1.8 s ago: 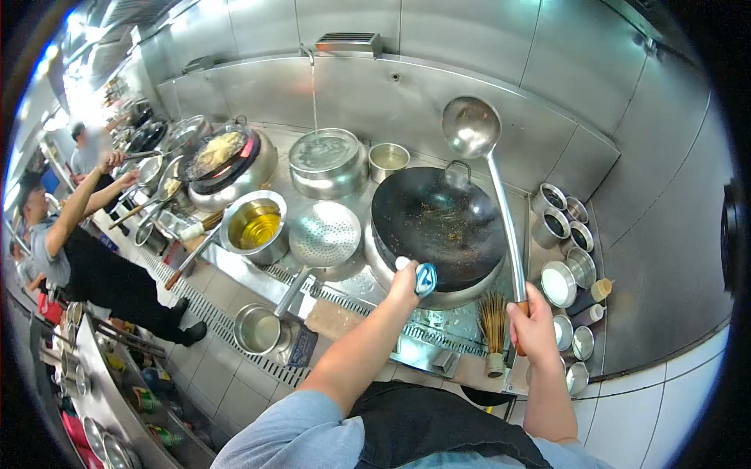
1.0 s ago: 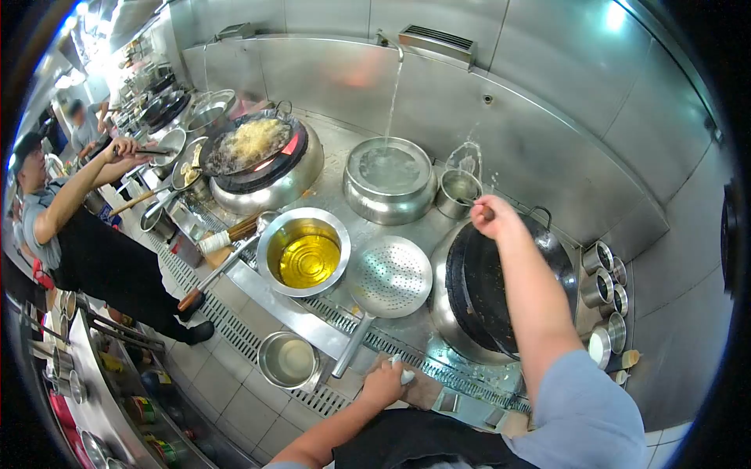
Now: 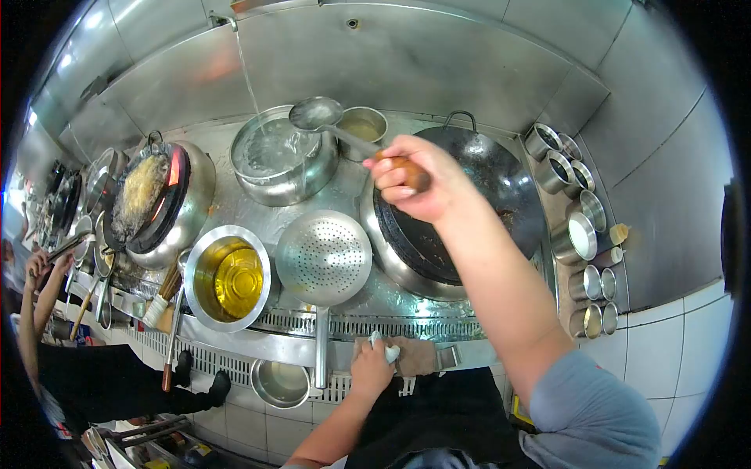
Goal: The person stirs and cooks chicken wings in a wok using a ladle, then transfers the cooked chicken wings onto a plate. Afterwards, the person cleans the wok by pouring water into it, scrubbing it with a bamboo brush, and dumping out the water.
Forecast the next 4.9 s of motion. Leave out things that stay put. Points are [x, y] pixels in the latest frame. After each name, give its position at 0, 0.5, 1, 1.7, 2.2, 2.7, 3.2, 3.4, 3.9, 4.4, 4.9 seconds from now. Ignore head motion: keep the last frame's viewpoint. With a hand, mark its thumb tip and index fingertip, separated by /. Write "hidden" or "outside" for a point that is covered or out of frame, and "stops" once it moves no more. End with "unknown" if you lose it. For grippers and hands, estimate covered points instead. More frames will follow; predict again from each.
long steel ladle with wooden grip: [349, 138] [490, 163] [574, 195] [370, 105] [322, 102] [316, 107] [337, 153] [401, 149] [540, 201] [553, 230] [466, 277]
black wok: [481, 193] [481, 193] [481, 207] [486, 195] [486, 195] [486, 195] [486, 195] [486, 195] [466, 205] [469, 211] [463, 206]
blue and white striped cloth: [386, 348] [388, 352] [371, 358] stops
left hand: [391, 359]/[381, 345] [401, 363]/[384, 344] [511, 297]/[496, 293] [447, 365]/[439, 353] [367, 456]/[359, 456] [335, 437]/[329, 436] [342, 435]/[336, 433] [379, 418]/[370, 415] [509, 295]/[494, 290] [534, 310]/[526, 295] [464, 353]/[435, 339]
right hand: [388, 152]/[372, 161] [534, 199]/[517, 201] [601, 270]/[598, 266] [416, 162]/[410, 159] [346, 104]/[351, 108] [339, 154]/[340, 160] [363, 164]/[372, 163] [440, 170]/[439, 173] [566, 237]/[567, 239] [578, 301]/[575, 275] [538, 335]/[546, 306]

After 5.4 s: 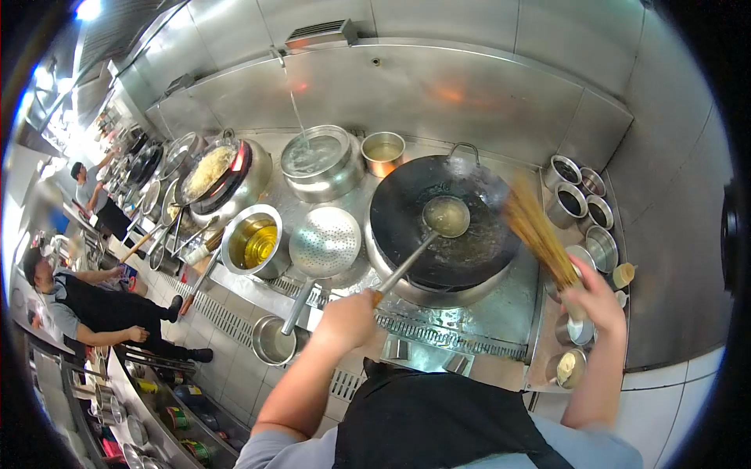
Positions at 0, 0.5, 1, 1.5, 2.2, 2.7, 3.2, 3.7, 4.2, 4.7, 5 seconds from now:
long steel ladle with wooden grip: [415, 253] [402, 250] [389, 247] [393, 244] [397, 243] [379, 254] [372, 240] [361, 220] [333, 241] [325, 276] [325, 274]
bamboo wok brush: [543, 244] [430, 225] [422, 235] [438, 225] [426, 226] [465, 209] [518, 131] [475, 202] [424, 185] [404, 188] [444, 236]
left hand: [364, 307]/[364, 297] [351, 304]/[354, 280] [351, 296]/[359, 268] [338, 295]/[350, 266] [340, 287]/[348, 269] [324, 316]/[313, 320] [334, 318]/[325, 324] [349, 317]/[346, 323] [322, 327]/[311, 322] [311, 347]/[302, 342] [307, 345]/[298, 334]
right hand: [561, 289]/[563, 250] [459, 227]/[458, 218] [443, 257]/[441, 240] [462, 235]/[455, 220] [456, 239]/[458, 228] [495, 229]/[489, 201] [516, 201]/[526, 163] [498, 246]/[502, 204] [440, 215]/[440, 214] [420, 221]/[423, 215] [469, 239]/[471, 238]

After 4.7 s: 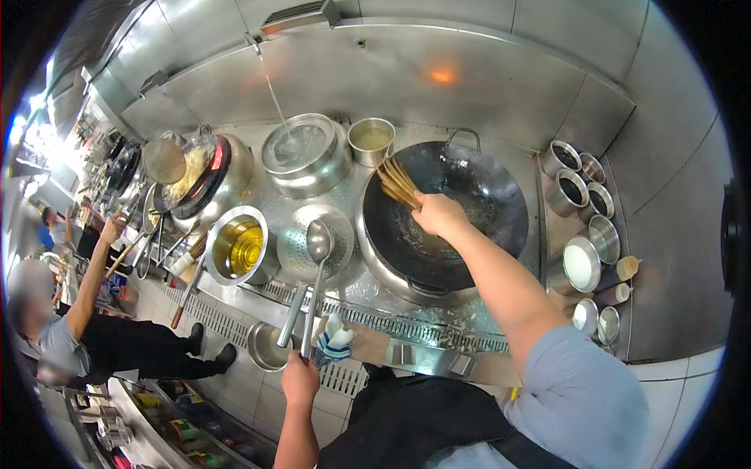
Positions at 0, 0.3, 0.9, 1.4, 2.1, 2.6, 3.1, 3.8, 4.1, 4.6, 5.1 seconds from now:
black wok: [446, 216] [446, 216] [446, 216] [443, 213] [443, 212] [444, 213] [444, 213] [439, 238] [443, 250] [434, 202] [391, 176]
bamboo wok brush: [401, 185] [447, 236] [445, 195] [442, 235] [466, 224] [443, 180] [501, 174] [547, 296] [561, 307] [575, 293] [583, 279]
left hand: [310, 361]/[300, 356] [306, 358]/[295, 347] [391, 333]/[395, 304] [442, 323]/[450, 292] [445, 325]/[452, 292] [442, 323]/[447, 290] [442, 324]/[449, 291] [460, 335]/[442, 336] [465, 347]/[445, 349] [459, 282]/[428, 288] [407, 164]/[394, 181]
right hand: [420, 221]/[422, 213] [475, 241]/[476, 238] [462, 219]/[464, 212] [464, 252]/[466, 244] [482, 253]/[483, 248] [455, 206]/[458, 206] [526, 183]/[527, 178] [573, 336]/[568, 298] [584, 355]/[585, 315] [593, 354]/[599, 310] [593, 338]/[599, 303]

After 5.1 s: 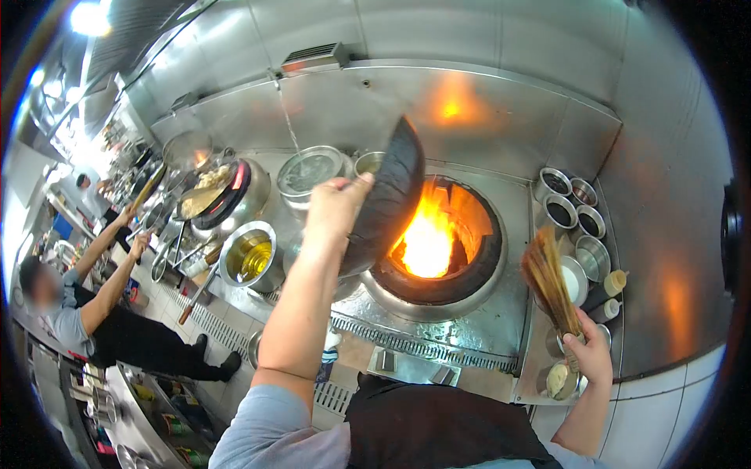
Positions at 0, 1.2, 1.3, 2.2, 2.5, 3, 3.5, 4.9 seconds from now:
black wok: [381, 199] [431, 238] [431, 239] [432, 238] [432, 237] stops
bamboo wok brush: [553, 285] [398, 256] [446, 215] [451, 277] [424, 229] [529, 194] [491, 338] [491, 338]
left hand: [371, 176]/[364, 191] [431, 309]/[423, 306] [432, 309]/[424, 306] [429, 303]/[419, 304] [431, 304]/[421, 305] [432, 304]/[422, 306] [430, 310]/[426, 299] [268, 344]/[268, 344]
right hand: [564, 341]/[571, 307] [419, 262]/[416, 239] [455, 232]/[452, 211] [477, 271]/[471, 257] [447, 238]/[449, 229] [528, 235]/[544, 213] [475, 390]/[480, 383] [298, 354]/[292, 358]

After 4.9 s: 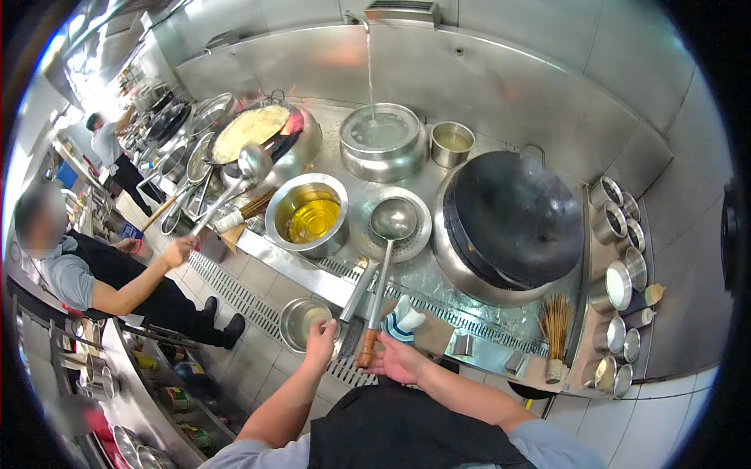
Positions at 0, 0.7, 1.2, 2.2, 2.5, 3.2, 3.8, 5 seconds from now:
long steel ladle with wooden grip: [385, 267] [408, 153] [406, 167] [438, 213] [456, 232] [384, 278] stops
perforated steel skimmer: [390, 229] [389, 229] [390, 200] [382, 171] [391, 202] [382, 233] stops
left hand: [333, 322]/[328, 321] [376, 296]/[376, 299] [384, 259]/[379, 264] [373, 253]/[362, 244] [380, 262]/[376, 266] [331, 349]/[330, 347] outside outside
right hand: [381, 337]/[368, 341] [405, 179]/[407, 184] [421, 186]/[421, 192] [472, 312]/[477, 305] [481, 314]/[484, 310] [381, 337]/[380, 339] [381, 376]/[366, 358] outside

